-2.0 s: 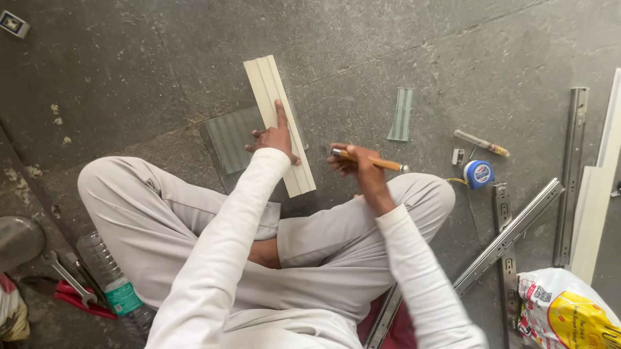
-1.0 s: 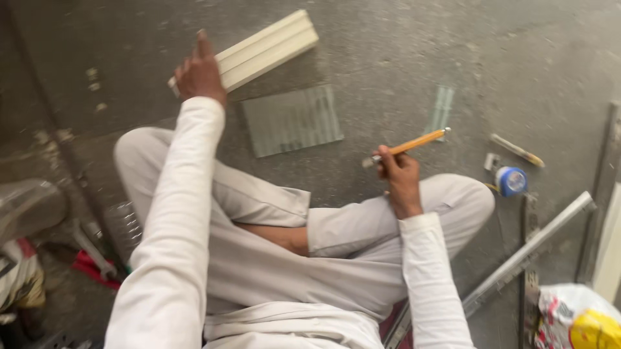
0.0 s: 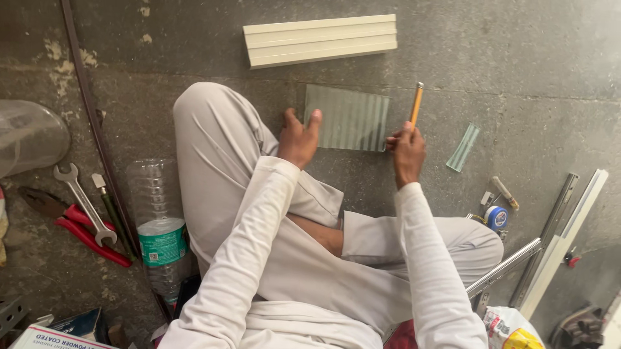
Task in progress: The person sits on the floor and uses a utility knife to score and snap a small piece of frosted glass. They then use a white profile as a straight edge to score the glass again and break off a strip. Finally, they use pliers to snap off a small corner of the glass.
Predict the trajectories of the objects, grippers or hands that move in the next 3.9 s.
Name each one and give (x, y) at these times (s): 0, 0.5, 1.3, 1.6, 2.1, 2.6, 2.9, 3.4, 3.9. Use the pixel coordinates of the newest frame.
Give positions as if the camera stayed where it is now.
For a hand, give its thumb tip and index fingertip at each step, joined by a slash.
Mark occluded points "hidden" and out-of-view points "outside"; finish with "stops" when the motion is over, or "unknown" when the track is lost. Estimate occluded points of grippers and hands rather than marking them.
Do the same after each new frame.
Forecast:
striped frosted glass pane: (345, 118) (353, 121) (375, 117) (382, 127) (383, 133) stops
orange pen-style glass cutter: (414, 114) (427, 140) (417, 179) (417, 176) (414, 177) (413, 177) (410, 176) (410, 179) (410, 181)
left hand: (319, 111)/(291, 107) (331, 126)/(323, 122) (320, 115)/(326, 113) (322, 118)/(328, 119) stops
right hand: (410, 120)/(396, 131) (431, 141)/(410, 143) (446, 189)/(433, 185) (442, 187)/(429, 182) (441, 188)/(426, 184) (436, 187)/(424, 184) stops

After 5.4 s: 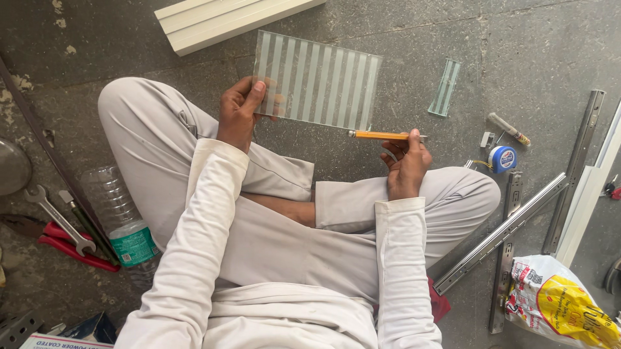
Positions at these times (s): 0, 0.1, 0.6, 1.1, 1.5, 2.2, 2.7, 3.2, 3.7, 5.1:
striped frosted glass pane: (316, 81) (315, 81) (314, 79) (316, 81) (314, 79) (316, 81) (317, 84) (315, 83) (317, 84) (326, 104)
orange pen-style glass cutter: (388, 136) (388, 137) (389, 136) (388, 137) (387, 137) (389, 134) (394, 133) (391, 135) (393, 135) (402, 119)
left hand: (261, 82)/(272, 87) (260, 81)/(272, 86) (259, 81)/(272, 87) (263, 84)/(273, 89) (261, 83)/(272, 89) (261, 84)/(273, 88) (263, 85)/(274, 89) (263, 84)/(274, 90) (264, 84)/(275, 89) (270, 90)/(281, 99)
right hand: (418, 132)/(403, 137) (416, 132)/(402, 138) (420, 133)/(406, 139) (417, 132)/(404, 138) (416, 132)/(403, 138) (421, 132)/(407, 137) (420, 130)/(407, 137) (421, 132)/(407, 137) (421, 131)/(408, 136) (429, 117)/(418, 121)

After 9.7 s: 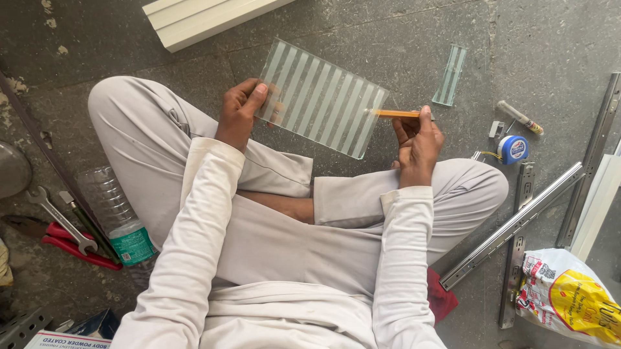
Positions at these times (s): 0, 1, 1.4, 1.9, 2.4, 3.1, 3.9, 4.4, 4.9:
striped frosted glass pane: (321, 98) (292, 63) (321, 87) (319, 134) (325, 101) (282, 99) (304, 116) (301, 114) (300, 112)
orange pen-style glass cutter: (400, 113) (395, 94) stops
left hand: (262, 85)/(275, 93) (263, 89)/(261, 83) (287, 109)/(285, 103) (290, 140)/(298, 135) (298, 166)/(294, 142) (220, 113)/(247, 104) (244, 121)/(276, 120) (242, 123)/(273, 117) (240, 122)/(271, 116)
right hand: (430, 108)/(416, 115) (417, 115)/(407, 120) (393, 125)/(338, 108) (373, 131)/(348, 131) (348, 137)/(350, 120) (363, 165)/(328, 172) (371, 173)/(340, 190) (356, 177)/(340, 198) (349, 175)/(344, 197)

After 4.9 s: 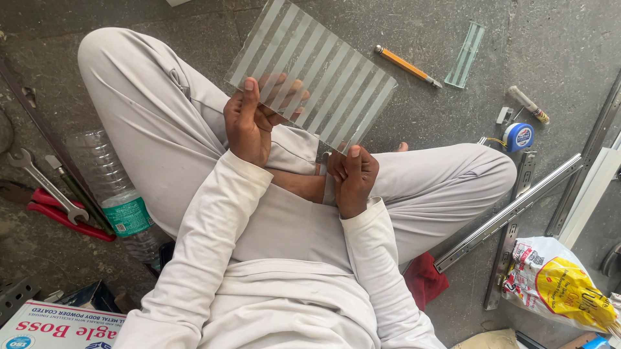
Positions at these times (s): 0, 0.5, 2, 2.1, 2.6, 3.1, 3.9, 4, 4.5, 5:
striped frosted glass pane: (311, 76) (313, 77) (313, 74) (314, 73) (313, 72) (315, 73) (314, 74) (313, 72) (309, 64) (307, 52)
left hand: (247, 81)/(279, 79) (249, 82)/(281, 79) (255, 82)/(282, 79) (256, 83)/(284, 78) (257, 86)/(284, 79) (260, 85)/(286, 80) (259, 84)/(285, 81) (259, 86)/(284, 81) (253, 76)/(275, 72) (253, 57)/(271, 50)
right hand: (358, 148)/(350, 171) (364, 146)/(351, 172) (368, 138)/(356, 165) (372, 138)/(357, 165) (370, 133)/(353, 161) (374, 130)/(358, 159) (372, 129)/(357, 160) (371, 129)/(355, 159) (428, 137)/(399, 156) unknown

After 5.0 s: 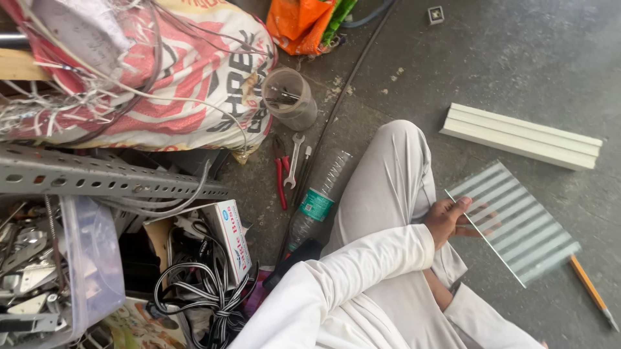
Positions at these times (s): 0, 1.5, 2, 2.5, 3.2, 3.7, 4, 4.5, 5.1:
striped frosted glass pane: (512, 223) (500, 222) (499, 218) (488, 211) (476, 162) (499, 172) (510, 159) (514, 160) (515, 163)
red-handled pliers: (281, 170) hidden hidden hidden outside (537, 290) (523, 262) stops
left hand: (469, 198)/(481, 202) (466, 206)/(483, 216) (463, 204)/(477, 210) (452, 190)/(466, 201) (448, 140)/(457, 150) (463, 140)/(479, 149) (471, 130)/(488, 143) (479, 128)/(496, 147) (482, 130)/(498, 147)

